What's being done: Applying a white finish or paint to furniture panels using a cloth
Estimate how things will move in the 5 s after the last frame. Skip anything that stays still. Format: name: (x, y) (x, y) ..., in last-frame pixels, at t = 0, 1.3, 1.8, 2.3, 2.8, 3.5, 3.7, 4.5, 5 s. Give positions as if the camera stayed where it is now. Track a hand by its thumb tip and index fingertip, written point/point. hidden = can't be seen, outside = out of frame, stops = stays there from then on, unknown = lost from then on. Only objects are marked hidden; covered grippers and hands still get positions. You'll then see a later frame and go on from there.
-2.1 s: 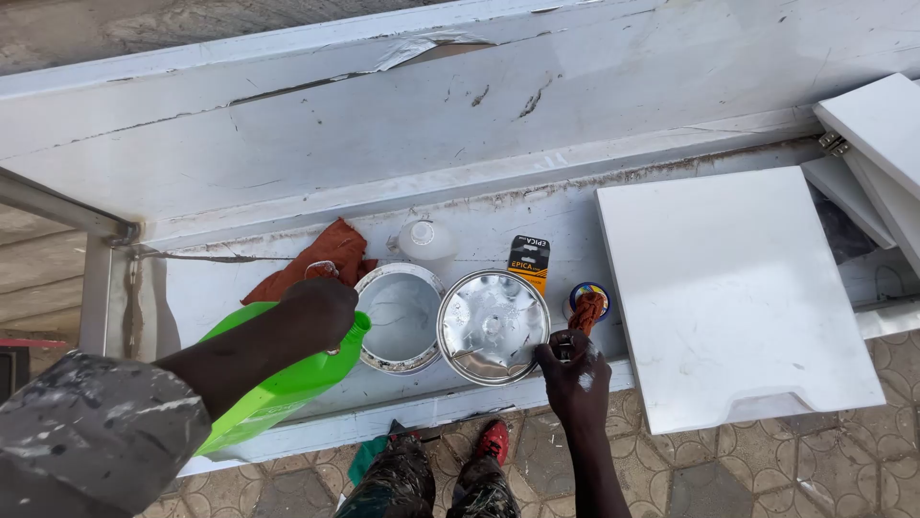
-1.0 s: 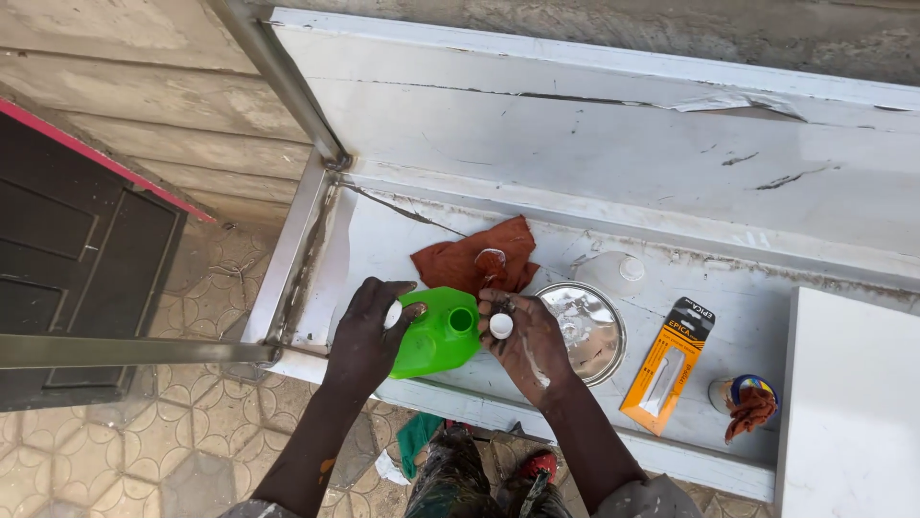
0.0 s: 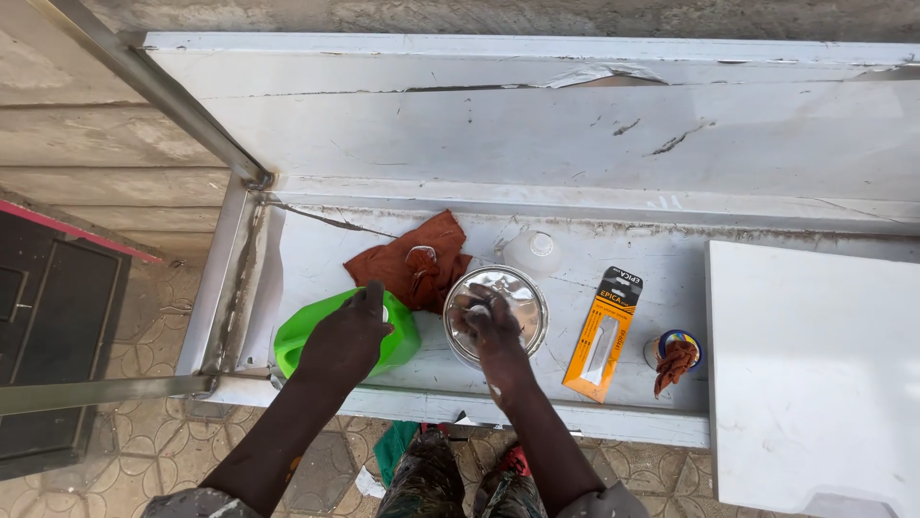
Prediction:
white jug cap: (479, 311) (384, 315) (381, 316) stops
round metal lid: (497, 315) (497, 315) (497, 315) (497, 315) (497, 313) (420, 235) (388, 253) (495, 315) (453, 258)
left hand: (389, 327)/(376, 287) (366, 338)/(400, 321) (365, 339)/(396, 325) (465, 331)/(433, 311) (447, 322)/(441, 318) (373, 238)/(380, 237) (340, 249)/(341, 251) (444, 305)/(445, 297) (404, 239)/(399, 239)
right hand: (469, 314)/(467, 284) (440, 332)/(431, 307) (429, 324)/(435, 303) (589, 324)/(596, 314) (552, 318)/(547, 312) (542, 328)/(552, 315) (541, 330)/(547, 318) (544, 299)/(547, 289) (563, 345)/(544, 339)

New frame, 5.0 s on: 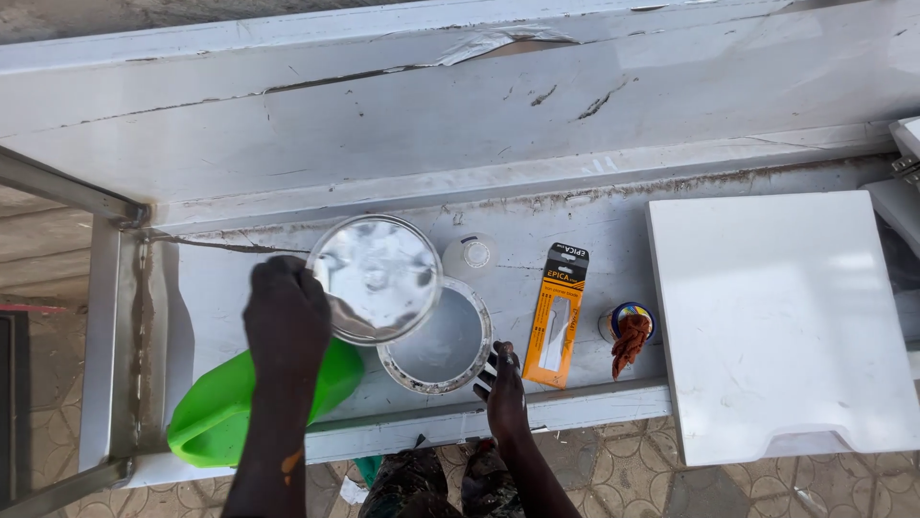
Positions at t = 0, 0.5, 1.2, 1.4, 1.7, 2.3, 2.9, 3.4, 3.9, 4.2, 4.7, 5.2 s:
round metal lid: (374, 279) (330, 254) stops
small paint bucket: (436, 337) (434, 331) (486, 376) (509, 396) (472, 391) (501, 410) (502, 402) (523, 416) (498, 405) (491, 411) (519, 401) (474, 391)
left hand: (308, 273)/(303, 272) (377, 379)/(374, 345) (478, 411)/(450, 372) (458, 446)/(464, 400) (421, 447)/(426, 408) (440, 473)/(451, 409) (438, 450)/(450, 409) (460, 480)/(475, 414) (433, 462)/(452, 414) (424, 466)/(440, 423) (461, 464)/(472, 408) (411, 452)/(416, 391)
right hand: (511, 350)/(493, 340) (472, 349)/(477, 316) (538, 399)/(543, 368) (563, 439)/(569, 393) (543, 412)/(549, 390) (603, 458)/(576, 394) (612, 451)/(580, 388) (621, 459)/(601, 407) (593, 443)/(574, 384) (584, 449)/(574, 389) (621, 440)/(597, 385) (564, 428)/(555, 379)

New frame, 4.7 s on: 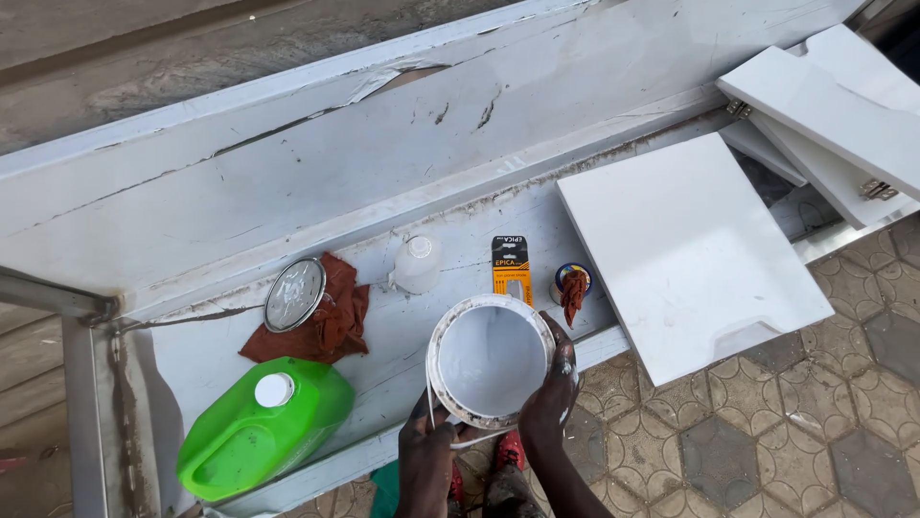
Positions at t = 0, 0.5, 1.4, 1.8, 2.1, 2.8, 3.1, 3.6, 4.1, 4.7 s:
small paint bucket: (490, 361) (451, 365) (467, 351) (462, 353) (463, 357) (467, 350) (471, 351) (479, 332) (466, 338) (471, 338)
left hand: (454, 429)/(454, 384) (409, 438)/(402, 388) (432, 416)/(421, 367) (424, 412)/(417, 370) (423, 425)/(424, 378) (430, 422)/(425, 367) (438, 416)/(423, 368) (458, 392)/(445, 356) (442, 400)/(422, 360) (454, 417)/(435, 375)
right hand: (568, 348)/(544, 320) (522, 355)/(509, 327) (545, 336)/(521, 312) (538, 337)/(515, 313) (541, 342)/(517, 318) (544, 343)/(533, 317) (537, 347)/(537, 320) (555, 318)/(546, 295) (535, 323)/(512, 298) (542, 305)/(508, 292)

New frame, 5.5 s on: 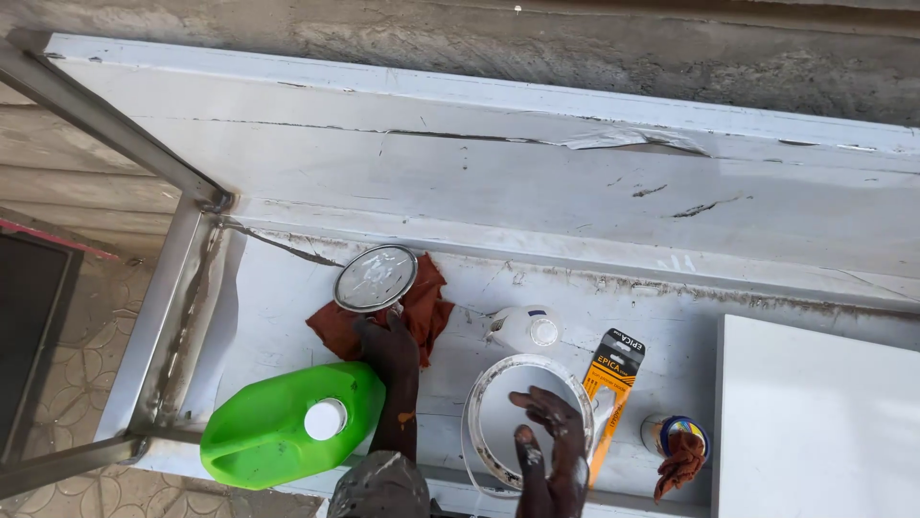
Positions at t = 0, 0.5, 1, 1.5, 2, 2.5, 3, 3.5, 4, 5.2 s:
rust cloth pad with white paint: (388, 319) (401, 353) (439, 361) (566, 446) outside outside outside (493, 447) (402, 267) (419, 252)
large rust-brown rag: (388, 312) (388, 312) (388, 312) (388, 312) (388, 312) (388, 312) (388, 312) (388, 312) (388, 312) (429, 318)
left hand: (389, 310)/(365, 313) (365, 356)/(379, 355) (441, 342)/(449, 356) (542, 421)/(549, 444) (644, 500)/outside outside outside (502, 468)/(498, 453) (393, 275)/(394, 273) (442, 348)/(447, 328)
right hand: (526, 432)/(524, 402) (454, 334)/(443, 340) (430, 339)/(421, 328) (632, 405)/(554, 400) outside outside outside (569, 479)/(568, 454) (469, 372)/(479, 335) (453, 376)/(448, 354)

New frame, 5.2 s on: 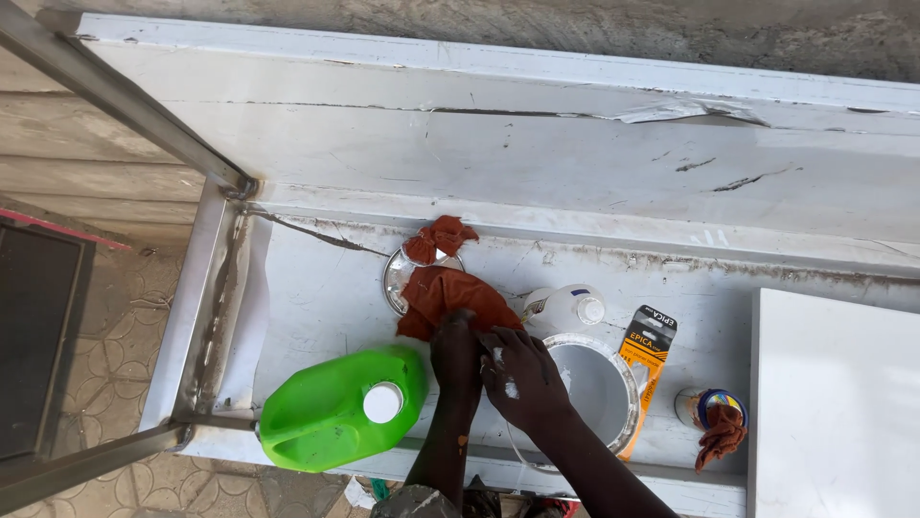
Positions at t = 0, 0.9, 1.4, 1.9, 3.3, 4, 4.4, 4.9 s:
rust cloth pad with white paint: (441, 237) (520, 287) (702, 464) outside outside outside outside (636, 490)
large rust-brown rag: (453, 304) (436, 312) stops
left hand: (468, 334)/(472, 313) (495, 282)/(538, 306) (695, 461)/outside outside outside outside outside/(660, 498) (641, 470)/(640, 471)
right hand: (487, 362)/(480, 340) (597, 351)/(602, 318) (728, 517)/(735, 480) outside outside outside outside (670, 480)/(655, 453)

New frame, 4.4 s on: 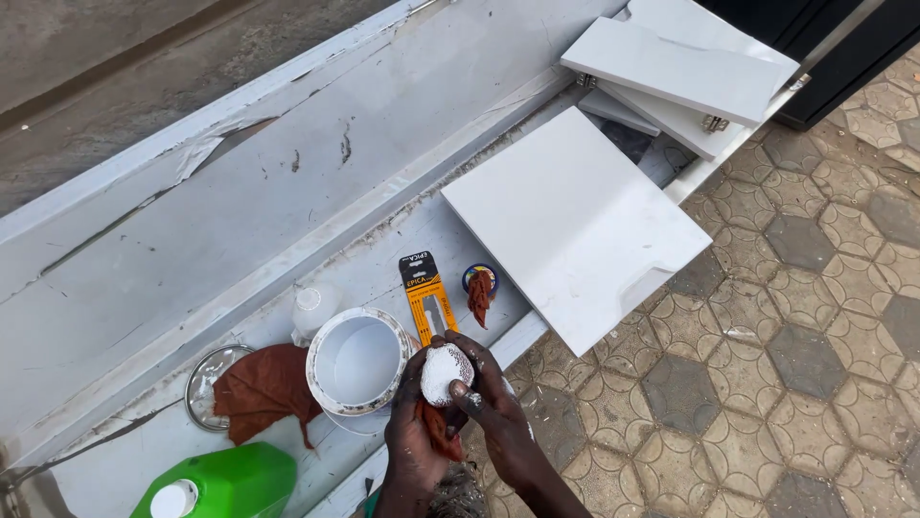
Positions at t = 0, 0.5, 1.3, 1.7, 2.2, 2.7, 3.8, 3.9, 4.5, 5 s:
rust cloth pad with white paint: (446, 380) (411, 355) (366, 361) (379, 389) (479, 266) (557, 146) (474, 92) (489, 105) (473, 82) (543, 215)
square white cabinet panel: (575, 227) (575, 227) (575, 227) (575, 227) (586, 209) (610, 148) (610, 146) (611, 149) (611, 146) (616, 135)
left hand: (418, 371)/(428, 348) (397, 344)/(404, 345) (372, 356)/(368, 364) (379, 367)/(391, 370) (457, 262)/(465, 259) (554, 160)/(562, 136) (470, 93)/(474, 73) (489, 106)/(489, 89) (467, 86)/(475, 63) (520, 200)/(538, 204)
right hand: (454, 385)/(446, 340) (415, 332)/(401, 327) (474, 319)/(469, 319) (520, 312)/(530, 290) (542, 297)/(527, 239) (613, 197)/(598, 145) (623, 200)/(613, 129) (625, 201)/(614, 130) (628, 196)/(613, 124) (630, 190)/(615, 114)

